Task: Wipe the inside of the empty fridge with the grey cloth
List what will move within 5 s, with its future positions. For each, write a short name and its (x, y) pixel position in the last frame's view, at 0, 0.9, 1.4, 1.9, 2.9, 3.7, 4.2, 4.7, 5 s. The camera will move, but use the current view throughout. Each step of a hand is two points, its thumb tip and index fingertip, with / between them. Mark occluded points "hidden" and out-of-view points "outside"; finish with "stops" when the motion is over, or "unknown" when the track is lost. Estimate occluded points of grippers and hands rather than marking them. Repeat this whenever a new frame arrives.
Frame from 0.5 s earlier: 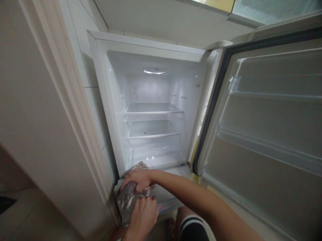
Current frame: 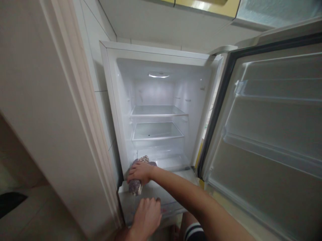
grey patterned cloth: (139, 175) (138, 177) (181, 159) (179, 157) (163, 167) (157, 174) (149, 164) (153, 170) (137, 177)
clear plastic fridge drawer: (160, 183) (160, 181) (159, 178) (159, 174) (158, 175) (159, 176) (160, 178) (159, 174) (159, 174)
left hand: (159, 210)/(158, 204) (156, 203)/(155, 199) unknown
right hand: (139, 184)/(129, 184) (139, 184)/(129, 184) (177, 157)/(181, 149) (177, 157)/(182, 153) (156, 172)/(155, 157) (154, 180)/(150, 170) (141, 172)/(141, 161) (144, 166)/(145, 158) (133, 180)/(127, 178)

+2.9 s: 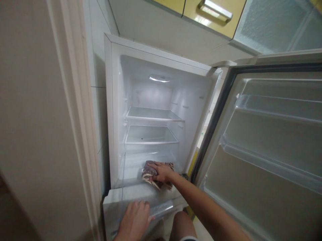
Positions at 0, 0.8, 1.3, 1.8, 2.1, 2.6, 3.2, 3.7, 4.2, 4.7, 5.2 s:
grey patterned cloth: (156, 174) (150, 182) (142, 171) (146, 178) (127, 185) (130, 184) (158, 180) (140, 175) (148, 178) (156, 178) (146, 194)
left hand: (148, 217)/(147, 211) (145, 215)/(142, 208) (146, 220)/(143, 215) (147, 212)/(144, 207) (148, 211)/(146, 206) (147, 210)/(144, 205) (147, 209)/(144, 204) (149, 208)/(144, 202) (150, 205)/(145, 199) unknown
right hand: (149, 180)/(148, 164) (146, 189)/(142, 177) (132, 180)/(133, 167) (137, 173)/(138, 164) (123, 190)/(116, 187) (131, 186)/(118, 189) (155, 178)/(151, 172) (131, 186)/(126, 174) (142, 182)/(136, 171) (151, 177)/(151, 164) (144, 198)/(133, 187)

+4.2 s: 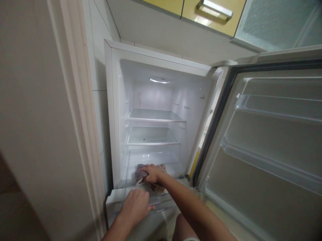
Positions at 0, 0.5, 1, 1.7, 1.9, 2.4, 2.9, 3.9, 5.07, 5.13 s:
grey patterned cloth: (149, 178) (157, 178) (148, 194) (154, 194) (166, 184) (183, 183) (158, 210) outside hidden hidden
clear plastic fridge drawer: (153, 182) (154, 185) (155, 187) (152, 185) (154, 177) (154, 171) (155, 169) (156, 179) (156, 139) (156, 138)
right hand: (144, 182)/(138, 171) (153, 178)/(152, 164) (145, 197)/(135, 187) (156, 199)/(147, 195) (171, 188)/(162, 183) (184, 187)/(185, 168) (159, 210)/(160, 191) (198, 236)/(193, 225) unknown

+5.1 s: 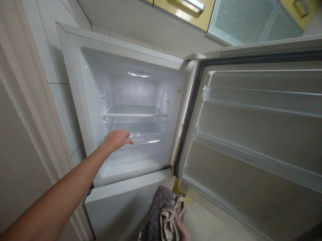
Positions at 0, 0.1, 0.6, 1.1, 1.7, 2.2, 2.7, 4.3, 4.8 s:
grey patterned cloth: hidden hidden (159, 214) (152, 212) (148, 207) (135, 203) (123, 165) hidden hidden
left hand: (134, 141)/(126, 140) (134, 140)/(126, 139) (133, 140)/(126, 137) (147, 160)/(146, 163) (142, 208)/(142, 200) (132, 205)/(132, 199) (135, 174)/(132, 162) unknown

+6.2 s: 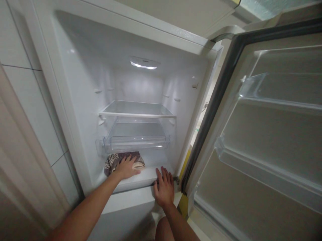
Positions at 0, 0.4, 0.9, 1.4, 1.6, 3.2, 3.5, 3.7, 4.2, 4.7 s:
grey patterned cloth: (124, 163) (120, 172) (127, 162) (110, 159) (109, 160) hidden hidden hidden (165, 156) (169, 158)
left hand: (137, 167)/(135, 157) (122, 175)/(133, 169) (128, 167)/(137, 160) (119, 162)/(118, 157) (123, 163)/(121, 157) unknown

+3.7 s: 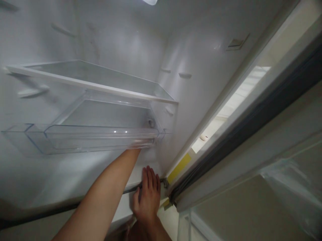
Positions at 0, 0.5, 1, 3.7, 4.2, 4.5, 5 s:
grey patterned cloth: hidden (154, 155) (160, 158) (98, 148) (113, 163) (89, 156) (109, 181)

